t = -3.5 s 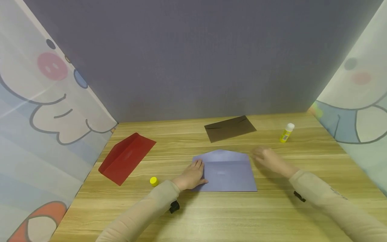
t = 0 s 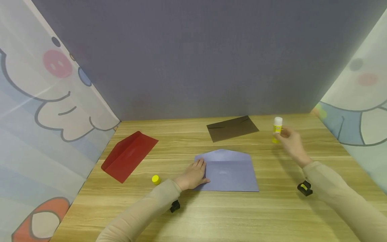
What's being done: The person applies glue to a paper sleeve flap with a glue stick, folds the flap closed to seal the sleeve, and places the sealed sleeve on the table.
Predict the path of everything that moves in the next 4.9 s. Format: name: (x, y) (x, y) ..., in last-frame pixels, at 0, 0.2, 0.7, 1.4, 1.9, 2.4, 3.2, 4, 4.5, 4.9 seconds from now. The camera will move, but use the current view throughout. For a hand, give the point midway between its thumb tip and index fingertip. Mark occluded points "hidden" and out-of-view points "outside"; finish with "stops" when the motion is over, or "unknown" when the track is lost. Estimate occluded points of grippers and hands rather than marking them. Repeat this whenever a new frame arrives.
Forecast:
yellow glue stick: (277, 130) (272, 130) (258, 133) (247, 143) (238, 149) (228, 157) (220, 162) (218, 163) (222, 163) (230, 163)
right hand: (281, 130) (276, 131) (261, 135) (249, 143) (238, 149) (227, 158) (219, 164) (216, 166) (221, 166) (229, 166)

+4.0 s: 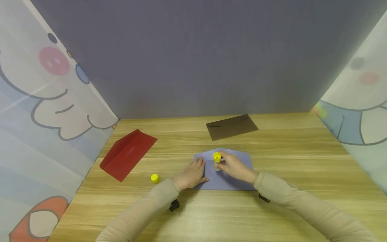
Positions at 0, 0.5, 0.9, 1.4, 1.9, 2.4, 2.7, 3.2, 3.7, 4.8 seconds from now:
yellow glue stick: (217, 162) (221, 162) (229, 162) (231, 162) (221, 162) (214, 162) (215, 162) (221, 162) (229, 162) (236, 166)
right hand: (215, 165) (220, 165) (228, 166) (229, 166) (220, 164) (212, 164) (213, 164) (219, 164) (227, 164) (240, 168)

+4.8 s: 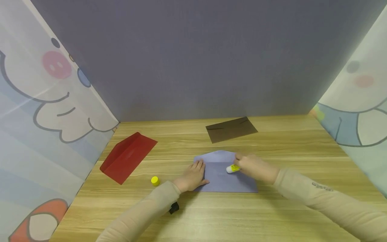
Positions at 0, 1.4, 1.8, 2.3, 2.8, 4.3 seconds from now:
yellow glue stick: (235, 168) (254, 146) (263, 142) (278, 138) (286, 139) (286, 140)
right hand: (240, 170) (257, 150) (268, 143) (283, 137) (291, 138) (298, 135)

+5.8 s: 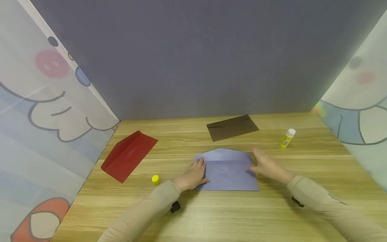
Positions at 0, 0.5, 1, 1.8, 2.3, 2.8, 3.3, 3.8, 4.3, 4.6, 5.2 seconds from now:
right hand: (249, 160) (248, 163) (247, 163) (244, 166) (245, 170) (245, 173) (245, 174) (236, 174) (222, 178) (220, 179) unknown

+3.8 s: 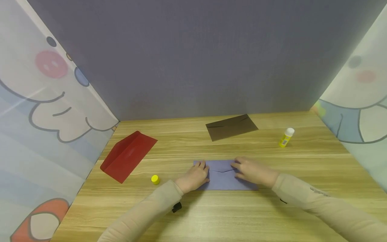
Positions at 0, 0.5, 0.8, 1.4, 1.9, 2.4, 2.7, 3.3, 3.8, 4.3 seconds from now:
right hand: (235, 173) (221, 177) (219, 179) unknown

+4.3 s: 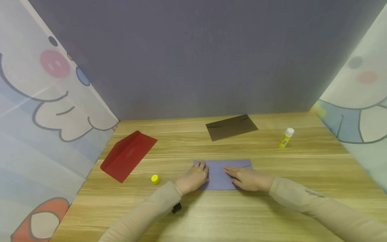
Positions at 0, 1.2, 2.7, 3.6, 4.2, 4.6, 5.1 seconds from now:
lavender paper envelope: (225, 175) (225, 175) (224, 175) (224, 158) (221, 140) (217, 132) (213, 128)
left hand: (209, 177) (200, 179) (192, 176) (192, 163) (191, 145) (188, 135) (187, 131)
right hand: (229, 179) (242, 174) (259, 171) (256, 158) (251, 141) (244, 131) (238, 128)

